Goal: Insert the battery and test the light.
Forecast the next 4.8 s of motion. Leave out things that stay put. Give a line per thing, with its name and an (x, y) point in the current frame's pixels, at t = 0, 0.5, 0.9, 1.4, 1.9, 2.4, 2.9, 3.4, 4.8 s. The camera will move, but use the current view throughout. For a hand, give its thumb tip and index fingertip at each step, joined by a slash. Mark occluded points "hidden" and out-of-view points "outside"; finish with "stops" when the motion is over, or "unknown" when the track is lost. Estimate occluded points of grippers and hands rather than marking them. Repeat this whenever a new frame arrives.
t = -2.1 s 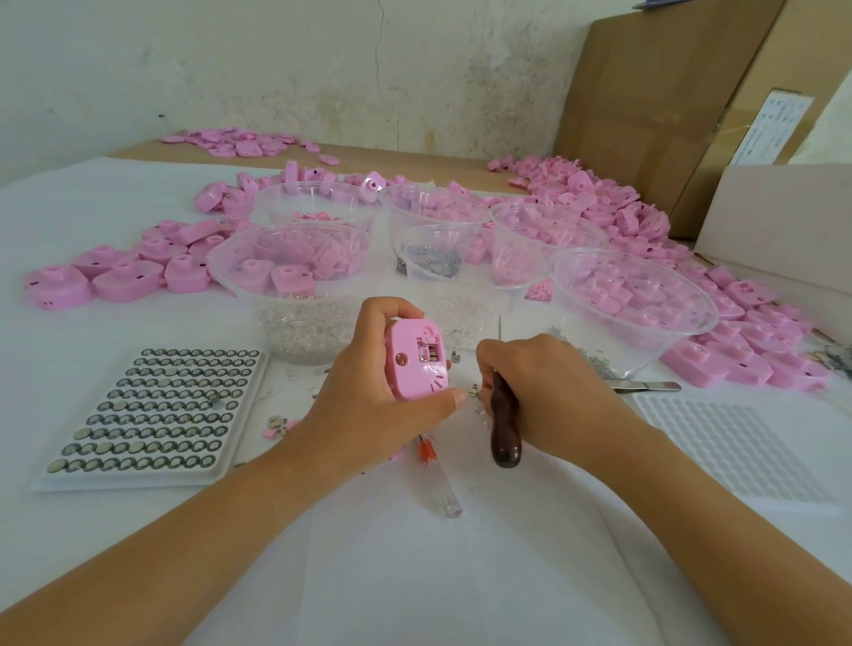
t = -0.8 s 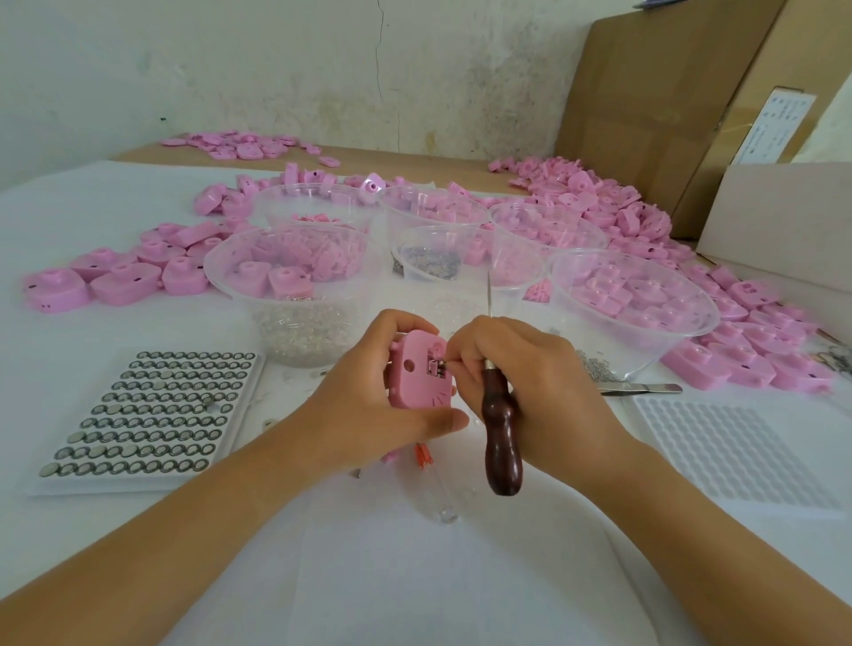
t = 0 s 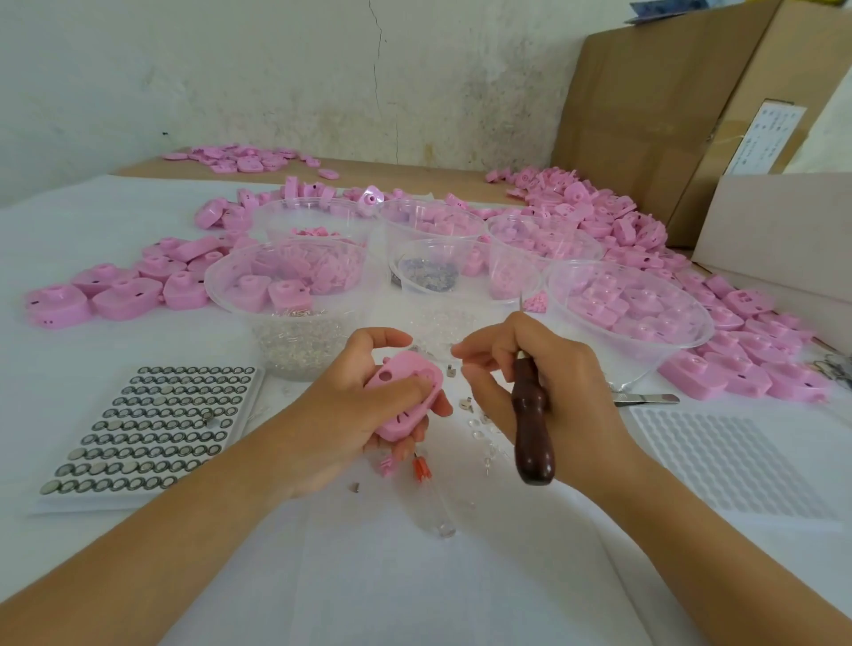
pink toy camera shell: (405, 393) (421, 426) (417, 412) (420, 389) (416, 377) (418, 376) (415, 369) (416, 373) (421, 388)
awl with dark wooden handle: (530, 405) (522, 453) (522, 438) (520, 430) (581, 400) (573, 396) (579, 406) (585, 413) (510, 437)
left hand: (440, 386)/(423, 343) (454, 450)/(447, 396) (417, 425)/(437, 401) (423, 416)/(452, 381) (424, 386)/(457, 350) (419, 388)/(451, 347) (424, 381)/(448, 338) (431, 390)/(450, 338) (417, 382)/(459, 372)
right hand: (466, 370)/(502, 373) (441, 419)/(480, 412) (447, 399)/(488, 394) (447, 384)/(485, 388) (490, 354)/(482, 381) (479, 357)/(480, 385) unknown

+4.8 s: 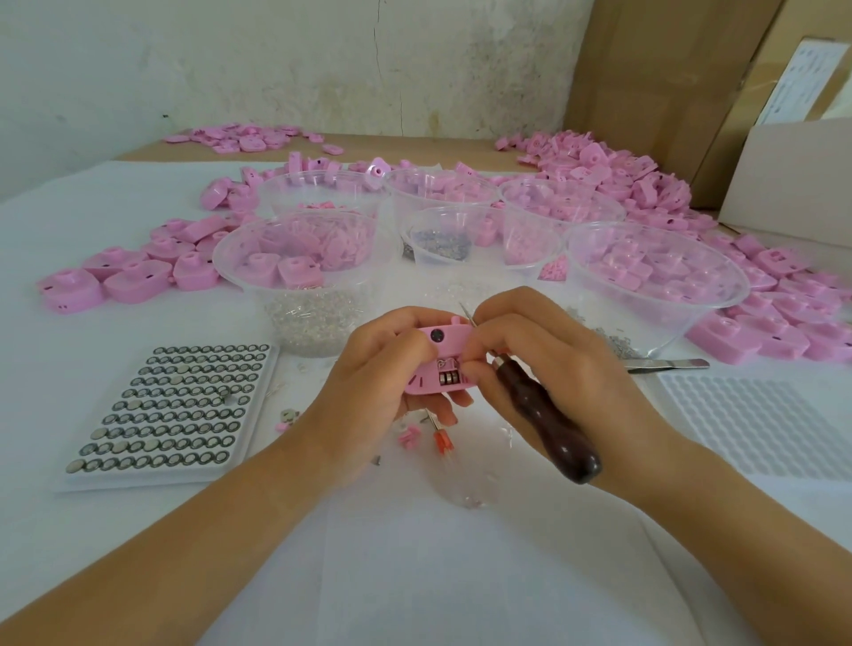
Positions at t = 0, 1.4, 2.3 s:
awl with dark wooden handle: (535, 405) (629, 348) (660, 336)
left hand: (435, 352)/(479, 340) (462, 381)/(492, 325) (461, 385)/(488, 336)
right hand: (474, 356)/(474, 359) (528, 314)/(526, 360) (558, 262)/(532, 313)

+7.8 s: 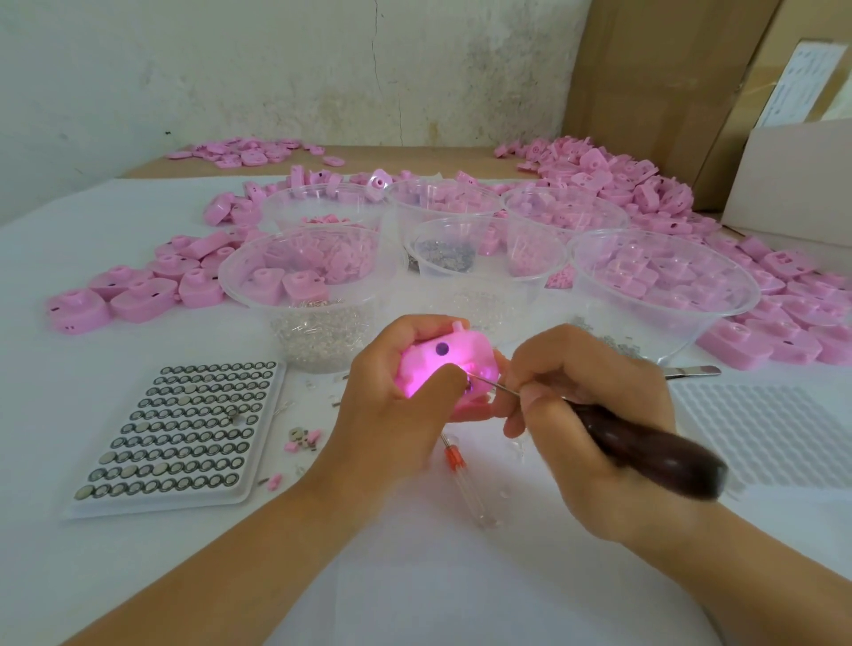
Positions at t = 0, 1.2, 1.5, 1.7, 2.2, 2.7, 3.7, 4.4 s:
pink toy camera shell: (447, 365) (453, 386) (461, 392) (464, 397) (467, 400) (470, 399) (474, 401) (471, 379)
awl with dark wooden handle: (618, 437) (543, 415) (673, 340) (652, 354) (637, 360) (638, 344) (606, 351) (610, 345)
left hand: (461, 374)/(479, 331) (440, 348)/(488, 371) (455, 404)/(500, 375) (471, 409)/(510, 376) (472, 412)/(521, 382) (474, 410)/(526, 377) (476, 410)/(528, 379) (512, 412)/(516, 354)
right hand: (477, 357)/(479, 421) (475, 385)/(474, 390) (567, 333)/(551, 358) (564, 358)/(562, 386) (550, 372)/(540, 388) (553, 360)/(555, 390) (555, 349)/(563, 370) (511, 342)/(514, 343)

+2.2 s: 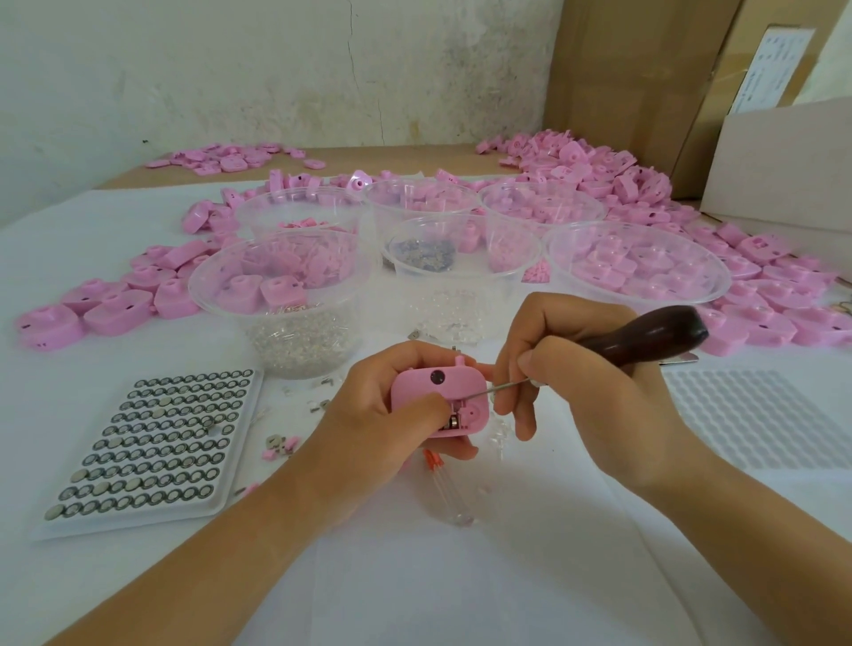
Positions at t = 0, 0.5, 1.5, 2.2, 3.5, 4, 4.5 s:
pink toy camera shell: (439, 400) (441, 398) (445, 400) (441, 379) (460, 405) (467, 408) (468, 413)
awl with dark wooden handle: (603, 352) (601, 336) (576, 344) (578, 338) (543, 393) (493, 448) (536, 406)
left hand: (445, 411)/(492, 379) (447, 409)/(495, 374) (448, 409)/(496, 376) (484, 409)/(484, 351) (468, 429)/(469, 420) (455, 430)/(487, 394) (455, 428)/(468, 418)
right hand: (520, 367)/(510, 384) (522, 355)/(521, 385) (527, 344)/(533, 365) (481, 339)/(484, 340) (470, 437)/(497, 396) (481, 439)/(477, 417) (501, 406)/(495, 400)

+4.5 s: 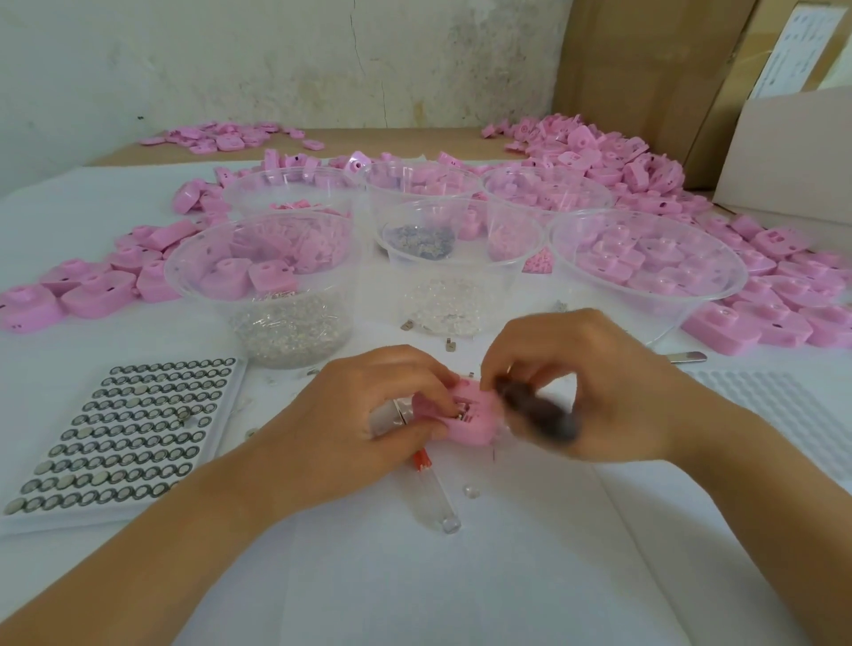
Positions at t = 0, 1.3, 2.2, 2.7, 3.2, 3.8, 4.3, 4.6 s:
pink toy camera shell: (459, 412) (465, 424) (469, 423) (467, 422) (467, 423) (464, 425) (455, 393) (451, 391)
awl with dark wooden handle: (532, 406) (573, 324) (565, 323) (562, 322) (603, 312) (599, 356) (587, 362) (589, 352)
left hand: (445, 427)/(460, 416) (457, 429)/(470, 414) (460, 430)/(474, 409) (449, 433)/(469, 410) (478, 463)/(462, 428) (461, 469)/(461, 423) (444, 429)/(453, 395) (457, 431)/(451, 410)
right hand: (495, 405)/(489, 398) (491, 330)/(532, 368) (490, 339)/(535, 370) (490, 338)/(528, 369) (525, 256)/(512, 340) (490, 317)/(518, 398) (470, 335)/(500, 398) (481, 334)/(507, 390)

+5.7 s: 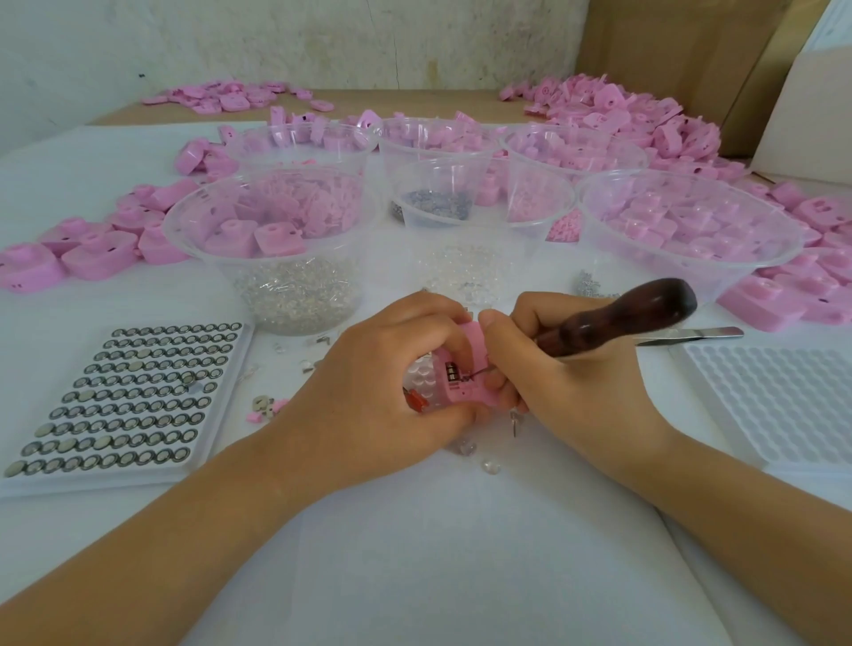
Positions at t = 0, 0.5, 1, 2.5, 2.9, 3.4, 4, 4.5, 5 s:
pink toy camera shell: (467, 366) (467, 367) (468, 367) (446, 364) (444, 366) (443, 366) (437, 370) (416, 321) (440, 322)
awl with dark wooden handle: (592, 328) (581, 300) (573, 294) (550, 400) (549, 399) (550, 393) (551, 394) (631, 367) (591, 331)
left hand: (473, 410)/(473, 378) (486, 409)/(469, 368) (484, 410)/(468, 367) (493, 401)/(452, 329) (492, 400)/(440, 335) (498, 401)/(443, 334) (489, 399)/(432, 342) (496, 336)/(445, 274) (469, 309)/(477, 285)
right hand: (483, 318)/(514, 366) (479, 313)/(506, 362) (482, 324)/(508, 358) (469, 387)/(454, 337) (466, 383)/(461, 372) (462, 385)/(463, 381) (462, 374)/(457, 365) (537, 318)/(534, 295) (498, 286)/(489, 290)

